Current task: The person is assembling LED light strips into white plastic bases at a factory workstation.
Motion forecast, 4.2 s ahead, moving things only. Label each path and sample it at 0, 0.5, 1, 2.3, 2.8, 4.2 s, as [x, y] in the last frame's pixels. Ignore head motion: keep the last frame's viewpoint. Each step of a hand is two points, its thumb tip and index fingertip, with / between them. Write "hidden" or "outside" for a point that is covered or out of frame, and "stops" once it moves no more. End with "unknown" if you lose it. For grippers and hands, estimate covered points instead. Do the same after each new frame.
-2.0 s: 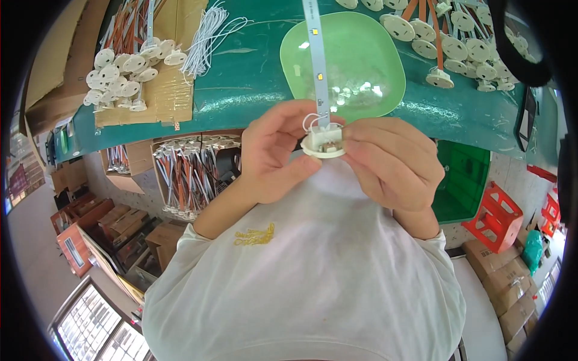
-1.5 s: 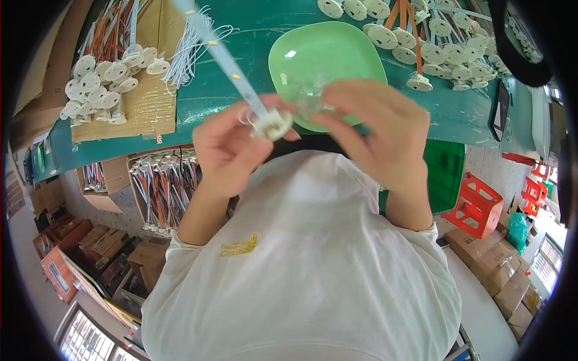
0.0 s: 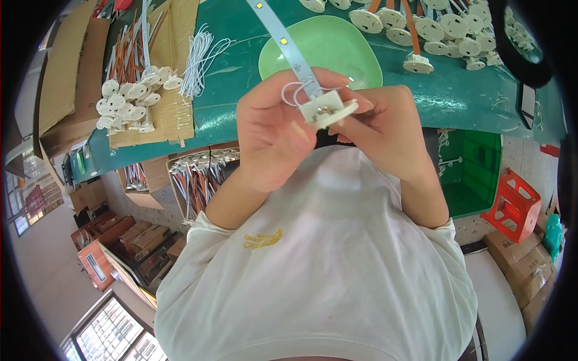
LED strip with white round base: [303, 70] [285, 58] [312, 50] [164, 27] hidden hidden
left hand: [294, 135]/[339, 72] [200, 110]/[312, 42] [294, 97]/[338, 39] [196, 56]/[195, 39] [101, 88]/[97, 92] [73, 91]/[71, 82]
right hand: [333, 113]/[328, 114] [341, 114]/[343, 101] [365, 104]/[374, 99] [424, 69]/[426, 66] [443, 71]/[444, 71] [424, 72]/[429, 70]

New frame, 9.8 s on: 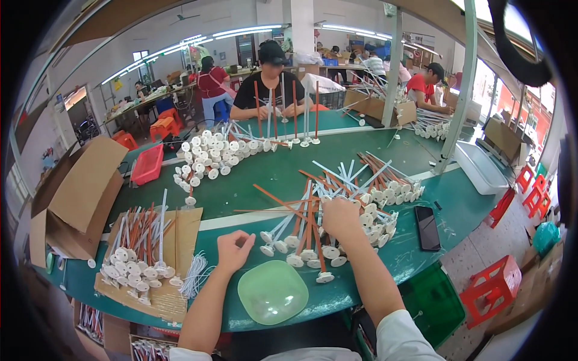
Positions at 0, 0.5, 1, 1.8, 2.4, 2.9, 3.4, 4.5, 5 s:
LED strip with white round base: hidden [295, 189] [270, 218] [258, 215] [271, 204] [242, 215] [230, 215] [234, 219] [237, 216]
left hand: [254, 236]/[250, 241] [243, 235]/[240, 241] [245, 236]/[241, 243] [245, 237]/[241, 242] [258, 239]/[249, 216] [275, 247]/[276, 227] [254, 231]/[253, 221] [257, 250]/[253, 234] [257, 246]/[254, 231]
right hand: [331, 215]/[330, 212] [288, 216]/[286, 207] [267, 245]/[260, 236] [268, 253]/[258, 243] [276, 236]/[268, 225] [272, 241]/[266, 236] [268, 253]/[266, 241] [269, 295]/[272, 292] [266, 279]/[263, 278]

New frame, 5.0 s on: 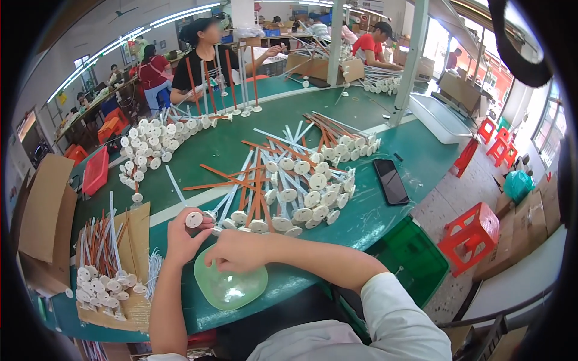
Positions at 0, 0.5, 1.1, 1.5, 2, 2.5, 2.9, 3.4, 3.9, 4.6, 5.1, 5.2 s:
LED strip with white round base: [183, 202] [179, 214] [183, 220] [180, 219] [168, 223] [163, 255] [149, 253] [153, 247] [150, 247] stops
left hand: [210, 231]/[203, 215] [203, 223]/[194, 216] [209, 237]/[198, 226] [206, 235]/[193, 226] [193, 239]/[188, 222] [204, 243]/[189, 213] [198, 241]/[181, 209] [200, 238]/[188, 216] [205, 244]/[193, 221] [206, 248]/[196, 224] stops
right hand: [226, 265]/[223, 265] [218, 220]/[220, 213] [216, 235]/[219, 228] [213, 229]/[216, 225] [215, 220]/[212, 219] [214, 216]/[214, 214] [211, 236]/[208, 231] [210, 229]/[208, 225] [211, 236]/[208, 230] stops

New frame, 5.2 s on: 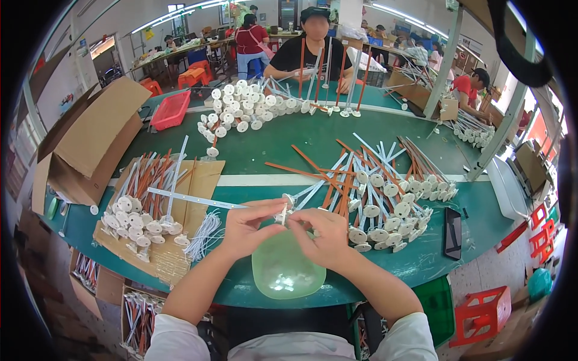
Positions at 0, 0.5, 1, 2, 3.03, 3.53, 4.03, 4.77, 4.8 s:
left hand: [280, 230]/[284, 205] [281, 231]/[286, 209] [143, 175]/[145, 166] [124, 176]/[123, 176] [269, 184]/[274, 202] [281, 190]/[280, 205] [281, 191]/[281, 204] [283, 205]/[291, 194] [284, 209]/[294, 193]
right hand: [293, 223]/[293, 219] [291, 224]/[292, 221] [290, 224]/[292, 218] [286, 227]/[288, 224] [281, 242]/[283, 240] [395, 187]/[390, 178] [399, 189]/[400, 183] [306, 193]/[305, 192] [298, 192]/[296, 190]

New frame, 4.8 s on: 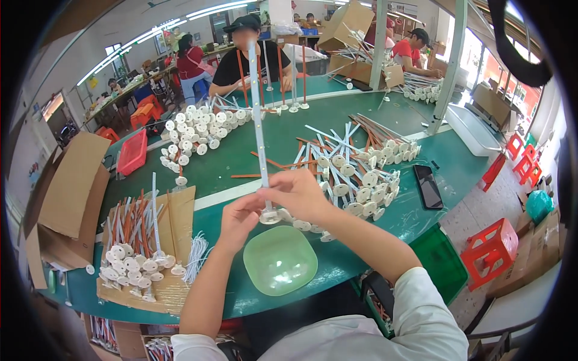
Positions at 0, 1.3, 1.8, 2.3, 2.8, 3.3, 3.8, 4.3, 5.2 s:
LED strip with white round base: [260, 144] [239, 165] [236, 164] [238, 163] [229, 158] [231, 148] [227, 142] [265, 167] [228, 148]
left hand: [257, 212]/[261, 196] [242, 208]/[243, 210] [248, 211]/[247, 211] [243, 209]/[243, 211] [248, 211]/[245, 211] [256, 216]/[248, 206] [261, 216]/[253, 205] [265, 216]/[253, 202] [242, 212]/[235, 192]
right hand: [263, 193]/[262, 191] [261, 217]/[257, 208] [263, 218]/[261, 211] [263, 211]/[262, 204] [264, 212]/[264, 205] [268, 213]/[267, 205] [269, 212]/[266, 203] [262, 217]/[262, 205] [255, 216]/[255, 204]

